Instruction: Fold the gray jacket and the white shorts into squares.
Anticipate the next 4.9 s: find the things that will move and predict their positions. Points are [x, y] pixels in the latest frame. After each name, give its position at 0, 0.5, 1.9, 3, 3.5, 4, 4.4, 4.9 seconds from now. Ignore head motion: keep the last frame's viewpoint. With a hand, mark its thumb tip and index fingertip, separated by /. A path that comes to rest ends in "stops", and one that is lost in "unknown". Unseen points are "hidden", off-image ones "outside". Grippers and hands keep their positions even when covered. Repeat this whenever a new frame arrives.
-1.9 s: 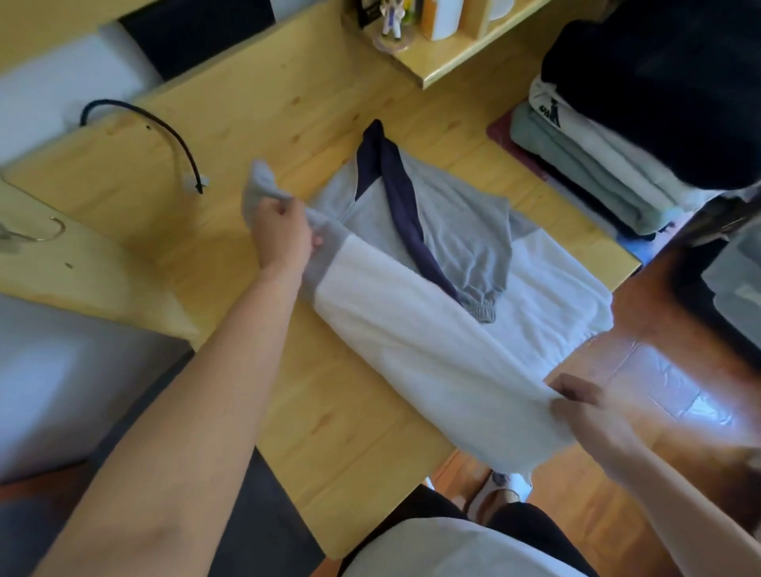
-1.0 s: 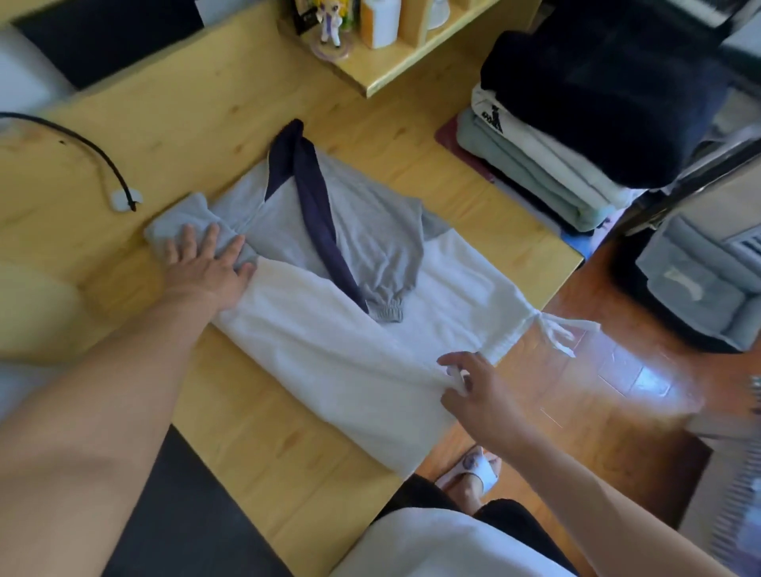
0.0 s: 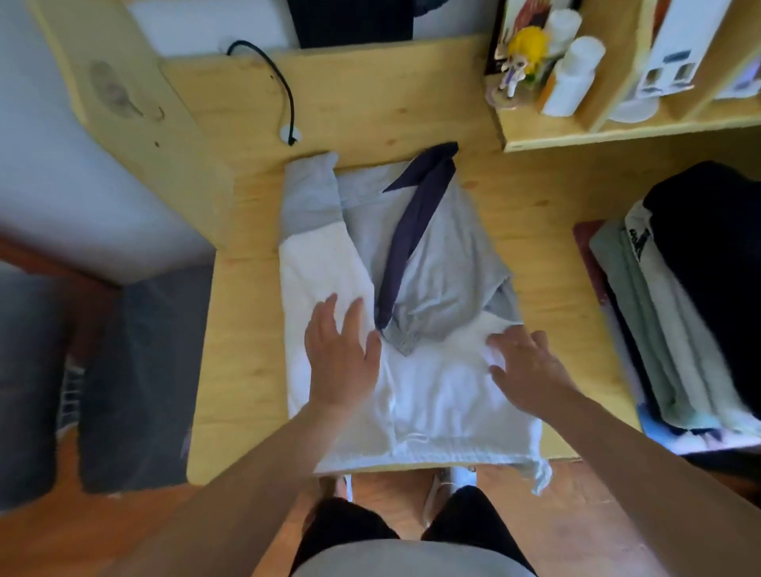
gray and white jacket: [392, 315] [412, 357] [396, 343] [405, 346] [379, 393] [389, 372] [392, 368] [398, 369]
left hand: [369, 331]/[356, 303] [403, 345]/[423, 326] [210, 469]/[206, 455] [250, 416]/[293, 384] [225, 469]/[234, 465] [343, 432]/[346, 390] [366, 412]/[359, 369] [253, 394]/[237, 408]
right hand: [491, 365]/[492, 341] [453, 378]/[441, 371] [452, 472]/[450, 419] [531, 448]/[482, 379] [528, 432]/[508, 441] [491, 370]/[487, 359] [368, 394]/[369, 353] [376, 385]/[380, 345]

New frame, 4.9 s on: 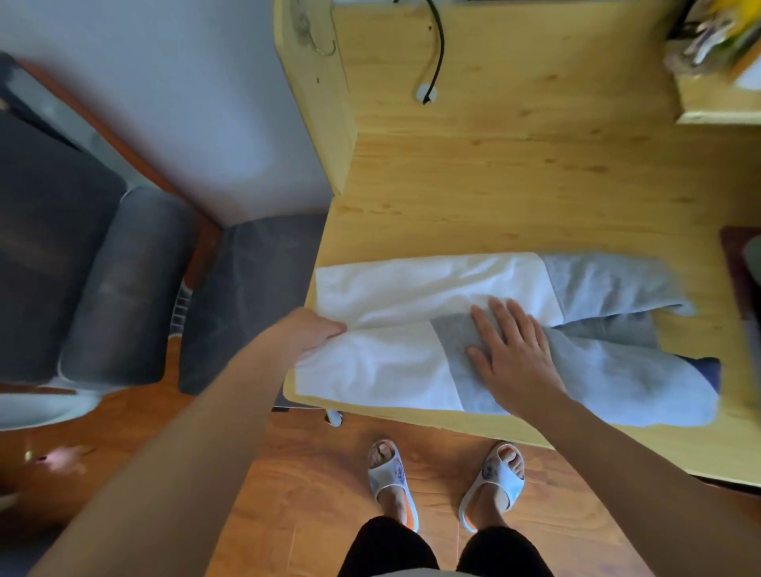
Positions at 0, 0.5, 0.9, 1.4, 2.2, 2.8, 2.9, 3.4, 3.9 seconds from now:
gray and white jacket: [499, 335] [495, 334] [493, 333] [487, 330] [489, 327] [439, 334] [459, 340] [502, 350] [451, 337]
left hand: [354, 329]/[332, 341] [306, 296]/[298, 292] [314, 333]/[312, 352] [380, 345]/[378, 315] [346, 321]/[311, 322] [371, 284]/[353, 279] [415, 298]/[396, 279] [434, 300]/[419, 290] [336, 289]/[345, 267]
right hand: [474, 346]/[482, 310] [476, 341]/[484, 306] [481, 333]/[486, 320] [496, 311]/[494, 310] [467, 336]/[474, 298] [439, 339]/[440, 287] [509, 358]/[507, 298] [595, 397]/[559, 352] [557, 357]/[554, 349]

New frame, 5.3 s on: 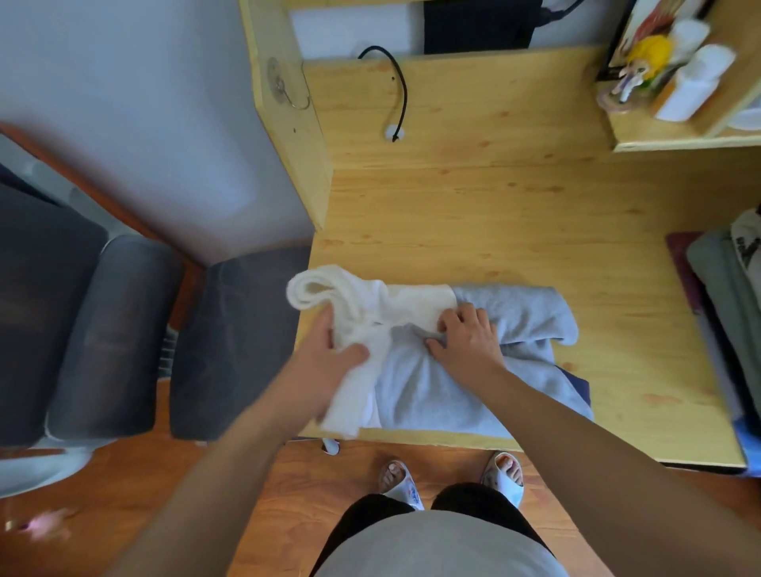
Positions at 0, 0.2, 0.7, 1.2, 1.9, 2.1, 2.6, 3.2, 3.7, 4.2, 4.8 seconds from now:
gray and white jacket: [422, 355] [451, 356] [482, 352] [490, 358] [508, 353] [487, 352] [504, 343] [496, 364] [482, 350] [478, 367] [498, 436]
left hand: [367, 346]/[367, 300] [462, 358]/[453, 312] [478, 330]/[472, 305] [547, 356]/[525, 335] [605, 404]/[569, 360] [565, 442]/[545, 404] [509, 338]/[490, 299] [500, 387]/[496, 351] [485, 337]/[475, 315] [455, 335]/[449, 300] [438, 400]/[416, 361]
right hand: [431, 339]/[446, 332] [452, 329]/[453, 323] [516, 370]/[504, 332] [568, 376]/[556, 320] [516, 314]/[503, 275] [542, 317]/[542, 290] [568, 362]/[605, 306] [531, 307]/[552, 295] [521, 303]/[517, 285] [516, 362]/[546, 331] [537, 432]/[564, 382]

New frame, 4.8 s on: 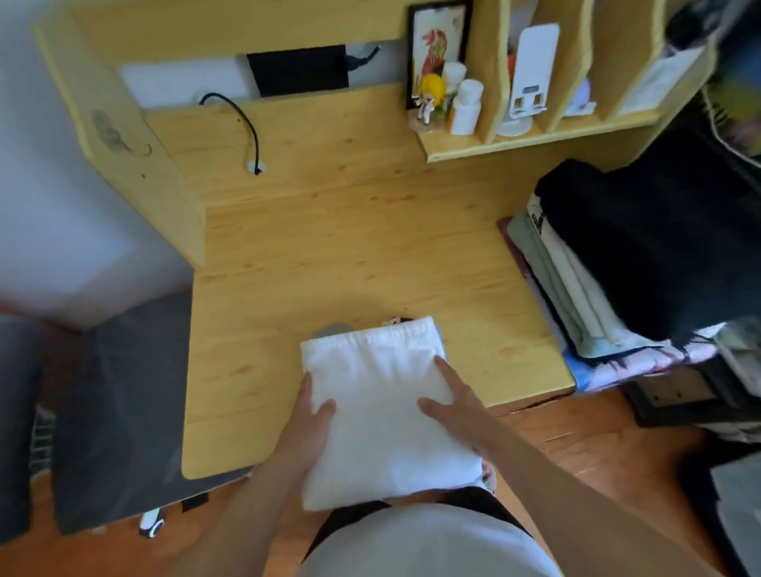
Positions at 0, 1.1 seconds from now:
gray and white jacket: [386, 414] [694, 219]
left hand: [330, 398]/[307, 368] [664, 209]/[612, 191]
right hand: [413, 400]/[430, 353] [742, 202]/[731, 180]

